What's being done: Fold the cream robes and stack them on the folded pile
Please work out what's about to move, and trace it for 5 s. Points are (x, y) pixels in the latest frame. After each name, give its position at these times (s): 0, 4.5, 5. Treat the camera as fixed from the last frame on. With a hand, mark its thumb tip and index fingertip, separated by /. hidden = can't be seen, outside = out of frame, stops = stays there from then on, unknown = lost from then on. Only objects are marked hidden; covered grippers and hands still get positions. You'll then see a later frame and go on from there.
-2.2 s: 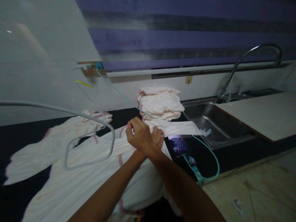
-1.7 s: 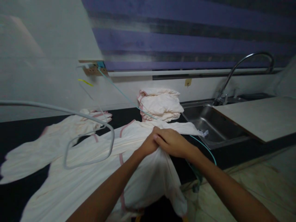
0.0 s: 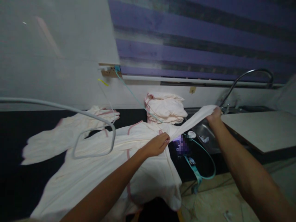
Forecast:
cream robe with pink trim: (129, 157) hidden (117, 196)

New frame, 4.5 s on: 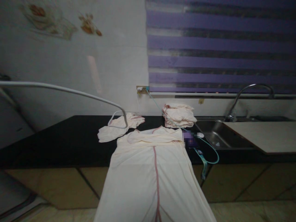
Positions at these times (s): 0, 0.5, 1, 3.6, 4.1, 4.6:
cream robe with pink trim: hidden (153, 157) (148, 144) (151, 162) (155, 163) (161, 163)

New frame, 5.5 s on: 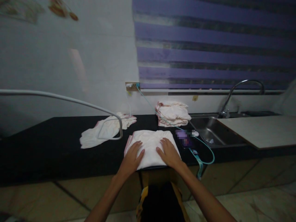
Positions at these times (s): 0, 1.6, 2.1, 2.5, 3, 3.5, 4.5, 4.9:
cream robe with pink trim: (151, 148) (173, 105) stops
left hand: (145, 154)/(144, 146) (171, 94)/(170, 89) (172, 108)/(173, 105) unknown
right hand: (157, 151)/(160, 143) (176, 97)/(177, 91) (172, 109)/(172, 106) (168, 103)/(168, 101) (158, 149)/(158, 143) (159, 149)/(159, 143) stops

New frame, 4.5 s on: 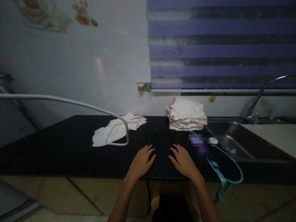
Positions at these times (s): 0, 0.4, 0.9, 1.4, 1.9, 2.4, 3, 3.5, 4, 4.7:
cream robe with pink trim: (117, 128) (117, 128) (116, 129) (125, 134) (151, 165) (145, 161) (130, 163) (145, 164) (150, 166) (150, 165)
left hand: (155, 156)/(155, 150) (151, 149)/(152, 148) (123, 132)/(119, 132) (137, 140)/(138, 140) (179, 180)/(183, 176) (133, 155)/(125, 143) (145, 152)/(148, 149) (144, 156)/(141, 147) (137, 155)/(134, 146) (121, 181)/(130, 160)
right hand: (170, 157)/(170, 149) (170, 157)/(170, 149) (170, 156)/(170, 149) (170, 156)/(170, 149) (174, 158)/(169, 155) (194, 149)/(197, 146) (158, 195)/(150, 182) (183, 145)/(181, 146) (196, 169)/(201, 161) (162, 164)/(160, 157)

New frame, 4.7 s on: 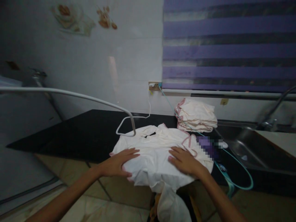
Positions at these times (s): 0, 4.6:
cream robe with pink trim: (158, 159) (166, 160)
left hand: (132, 170)/(140, 153) (159, 145)/(158, 138)
right hand: (169, 160)/(168, 153) (187, 128)/(189, 125)

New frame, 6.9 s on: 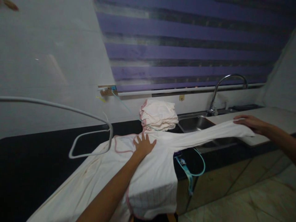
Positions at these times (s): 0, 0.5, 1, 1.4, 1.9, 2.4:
cream robe with pink trim: (134, 173) (132, 174) (134, 175) (133, 177) (133, 179) (132, 182)
left hand: (156, 140)/(147, 135) (156, 140)/(147, 134) (142, 138)/(142, 136) (98, 156)/(96, 155) unknown

